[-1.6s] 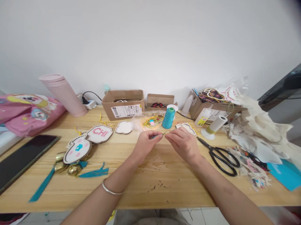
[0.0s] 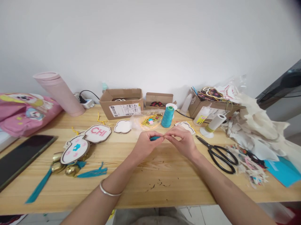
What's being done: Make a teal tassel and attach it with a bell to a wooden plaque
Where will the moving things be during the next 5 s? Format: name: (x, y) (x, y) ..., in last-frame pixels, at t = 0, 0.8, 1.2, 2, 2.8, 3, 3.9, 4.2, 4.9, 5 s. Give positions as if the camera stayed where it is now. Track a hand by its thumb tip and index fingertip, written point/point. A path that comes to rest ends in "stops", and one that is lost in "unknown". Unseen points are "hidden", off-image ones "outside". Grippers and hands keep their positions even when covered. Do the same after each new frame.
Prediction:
teal tassel with gold cord: (156, 138) (167, 142) (153, 135) (157, 139) (156, 138) (154, 135) (157, 138) (157, 141) (156, 138) (155, 137)
left hand: (165, 138)/(166, 138) (165, 143)/(169, 143) (162, 133)/(162, 134) (165, 137)/(167, 138) (163, 136)/(165, 136) (162, 133)/(162, 133) (163, 137)/(165, 137) (164, 138)/(166, 139) (162, 136)/(164, 136) (161, 136)/(164, 135)
right hand: (166, 135)/(165, 137) (168, 138)/(171, 141) (167, 135)/(169, 137) (169, 134)/(166, 135) (168, 131)/(168, 138) (169, 134)/(168, 134) (168, 133)/(166, 135) (166, 133)/(167, 139) (168, 137)/(168, 141) (171, 133)/(170, 137)

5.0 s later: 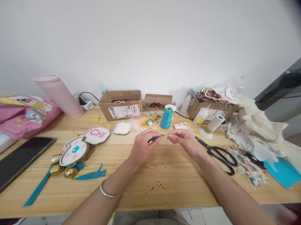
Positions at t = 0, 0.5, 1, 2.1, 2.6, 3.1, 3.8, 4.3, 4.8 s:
teal tassel with gold cord: (154, 139) (154, 139) (155, 140) (152, 147) (155, 144) (155, 140) (155, 139) (161, 138) (162, 139)
left hand: (160, 137)/(163, 136) (161, 137)/(163, 137) (162, 138)/(164, 138) (162, 138)/(160, 143) (164, 137)/(164, 137) (162, 139)/(165, 139) stops
right hand: (169, 134)/(169, 139) (169, 133)/(169, 136) (169, 134)/(168, 137) (166, 137)/(167, 133) (166, 137)/(166, 138) (166, 137)/(166, 141) (168, 135)/(166, 135) (167, 139)/(163, 138) (167, 139)/(165, 139)

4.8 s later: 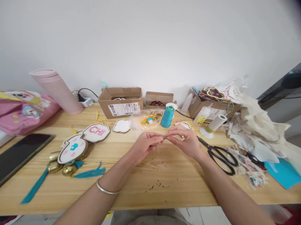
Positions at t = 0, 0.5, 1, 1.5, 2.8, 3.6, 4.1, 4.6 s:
teal tassel with gold cord: (162, 137) (162, 138) (156, 140) stops

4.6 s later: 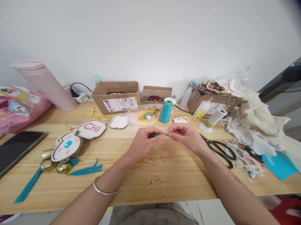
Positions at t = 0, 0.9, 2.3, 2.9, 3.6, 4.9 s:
teal tassel with gold cord: (155, 135) (162, 134) (154, 133) (153, 134) (152, 134) (160, 134)
left hand: (165, 136)/(165, 136) (164, 134)/(165, 135) (163, 132)/(164, 132) stops

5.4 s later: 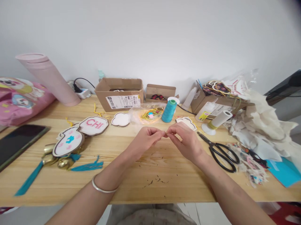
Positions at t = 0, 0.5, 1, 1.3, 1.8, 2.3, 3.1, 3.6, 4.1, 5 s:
teal tassel with gold cord: (164, 134) (166, 134) (157, 134) (164, 134) (161, 133) (166, 132) (167, 131) (166, 131) (165, 131) (167, 133)
left hand: (166, 132)/(168, 140) (166, 132)/(168, 138) (167, 134)/(169, 137) (166, 132)/(168, 137) (167, 132)/(169, 137) (167, 133)/(169, 136) (166, 130)/(170, 133) (165, 131)/(169, 135) (166, 131)/(163, 139) (167, 132)/(169, 136)
right hand: (169, 133)/(168, 137) (171, 132)/(169, 135) (170, 132)/(169, 135) (170, 132)/(169, 134) (169, 132)/(169, 134) (177, 125)/(174, 125) (172, 129)/(170, 132) (171, 128)/(169, 132) (170, 129)/(168, 132) (173, 130)/(171, 133)

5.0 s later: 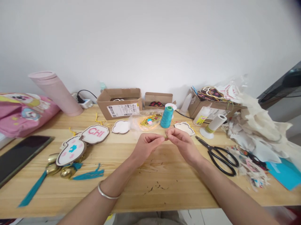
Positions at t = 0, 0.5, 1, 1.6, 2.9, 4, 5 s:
teal tassel with gold cord: (165, 138) (164, 137) (165, 139) (164, 138) (163, 138) (162, 136) (160, 133)
right hand: (169, 135)/(168, 138) (168, 136)/(167, 136) (169, 136)/(169, 139) (168, 135)/(167, 137) (171, 132)/(166, 133) (165, 136)/(163, 135) (177, 132)/(175, 132)

